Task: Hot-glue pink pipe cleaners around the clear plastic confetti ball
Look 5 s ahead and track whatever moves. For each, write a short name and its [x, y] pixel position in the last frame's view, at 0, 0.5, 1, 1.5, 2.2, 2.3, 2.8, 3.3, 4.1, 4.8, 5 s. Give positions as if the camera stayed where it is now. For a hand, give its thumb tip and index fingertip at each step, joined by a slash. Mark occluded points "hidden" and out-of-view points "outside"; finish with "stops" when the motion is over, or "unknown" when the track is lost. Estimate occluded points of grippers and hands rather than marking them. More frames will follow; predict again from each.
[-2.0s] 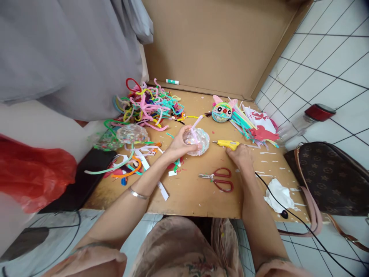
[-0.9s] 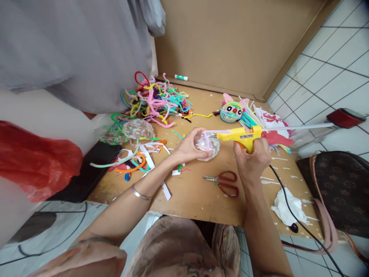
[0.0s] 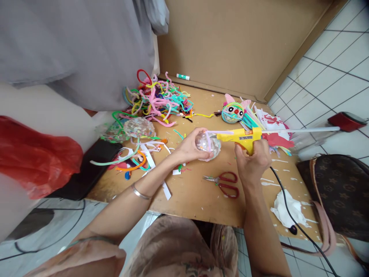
yellow hot glue gun: [244, 138] [244, 138] [245, 138] [245, 138] [247, 136] [245, 137] [246, 138] [235, 149] [242, 153] stops
pink pipe cleaner: [213, 133] [213, 133] [213, 133] [213, 133] [213, 133] [213, 132] [215, 133] [217, 134] [224, 148] [218, 150] [217, 150]
left hand: [211, 155]/[207, 133] [211, 156]/[208, 132] [211, 155]/[207, 132] [211, 155]/[208, 132] [211, 155]/[207, 131] [211, 155]/[207, 132] [211, 155]/[207, 131] [213, 157]/[209, 133] [214, 163]/[212, 138] [214, 160]/[211, 137] [214, 159]/[210, 137]
right hand: [239, 144]/[245, 150] [240, 145]/[243, 148] [240, 145]/[244, 150] [240, 144]/[244, 150] [240, 144]/[249, 152] [239, 143]/[247, 151] [237, 142]/[244, 144] [231, 151]/[243, 155] [227, 151]/[222, 148] [221, 153]/[214, 152] [220, 154]/[213, 152]

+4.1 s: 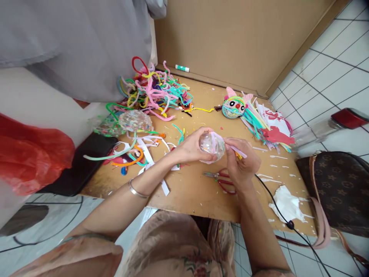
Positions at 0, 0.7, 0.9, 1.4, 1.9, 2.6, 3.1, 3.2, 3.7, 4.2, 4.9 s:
pink pipe cleaner: [225, 144] [218, 146] [217, 146] stops
left hand: [214, 159]/[213, 133] [214, 156]/[211, 132] [214, 155]/[211, 132] [214, 155]/[210, 133] [212, 154]/[210, 132] stops
right hand: [228, 146]/[223, 144] [222, 149]/[215, 148] [221, 150]/[213, 148] [220, 151]/[212, 148] [217, 151]/[210, 148] [216, 151]/[211, 148] [214, 151]/[210, 148] [214, 150]/[211, 148] [216, 150]/[212, 147] stops

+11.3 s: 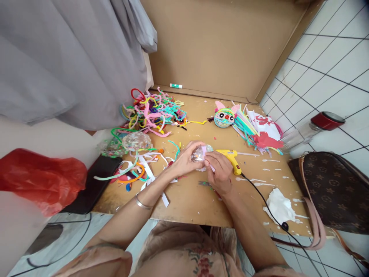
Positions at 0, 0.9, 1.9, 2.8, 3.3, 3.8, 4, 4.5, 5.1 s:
clear plastic confetti ball: [200, 155] [201, 156] [202, 157] [203, 157] [202, 156] [202, 157] [202, 157] [201, 154] [195, 147]
pink pipe cleaner: [205, 157] [206, 158] [210, 154] [208, 156] [208, 155] [208, 156] [208, 155] [205, 150] [190, 137]
left hand: [203, 163]/[205, 147] [202, 166]/[206, 147] [205, 169]/[207, 147] [205, 168]/[206, 145] [205, 168]/[206, 145] [205, 168]/[207, 146] [205, 168]/[207, 147] [204, 162]/[201, 143] [198, 149]/[190, 135]
right hand: [207, 162]/[202, 160] [205, 162]/[202, 159] [213, 156]/[209, 156] [211, 157]/[206, 158] [212, 158]/[207, 158] [212, 158]/[206, 158] [211, 158]/[206, 158] [214, 159]/[209, 152] [225, 159]/[234, 159]

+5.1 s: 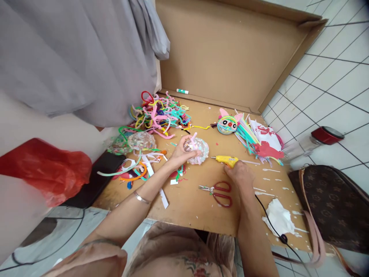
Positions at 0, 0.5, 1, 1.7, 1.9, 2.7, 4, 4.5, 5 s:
yellow hot glue gun: [228, 161] [232, 149] [230, 149] [229, 149] [229, 149] [229, 150] [230, 149] [230, 156] [228, 161]
pink pipe cleaner: [194, 141] [199, 144] [200, 147] [200, 148] [200, 147] [202, 146] [202, 146] [204, 147] [204, 148]
left hand: [201, 153]/[194, 139] [203, 159]/[198, 143] [204, 162]/[200, 144] stops
right hand: [226, 165]/[234, 166] [229, 155]/[236, 152] [226, 156]/[234, 154] [226, 156]/[232, 154] [227, 155]/[232, 154] [227, 156]/[232, 154] [227, 155]/[233, 154] [227, 160]/[234, 160] [210, 153]/[208, 144]

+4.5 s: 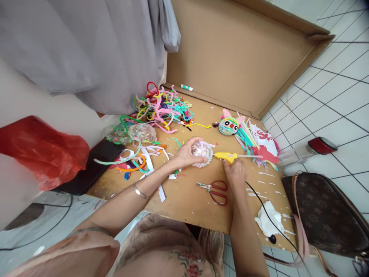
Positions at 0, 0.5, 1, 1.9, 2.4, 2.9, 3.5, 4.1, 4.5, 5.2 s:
pink pipe cleaner: [205, 145] [206, 146] [206, 146] [205, 150] stops
right hand: [225, 161]/[232, 161] [212, 151]/[211, 141] [211, 154]/[207, 149] [212, 158]/[208, 154] [211, 158]/[207, 155] stops

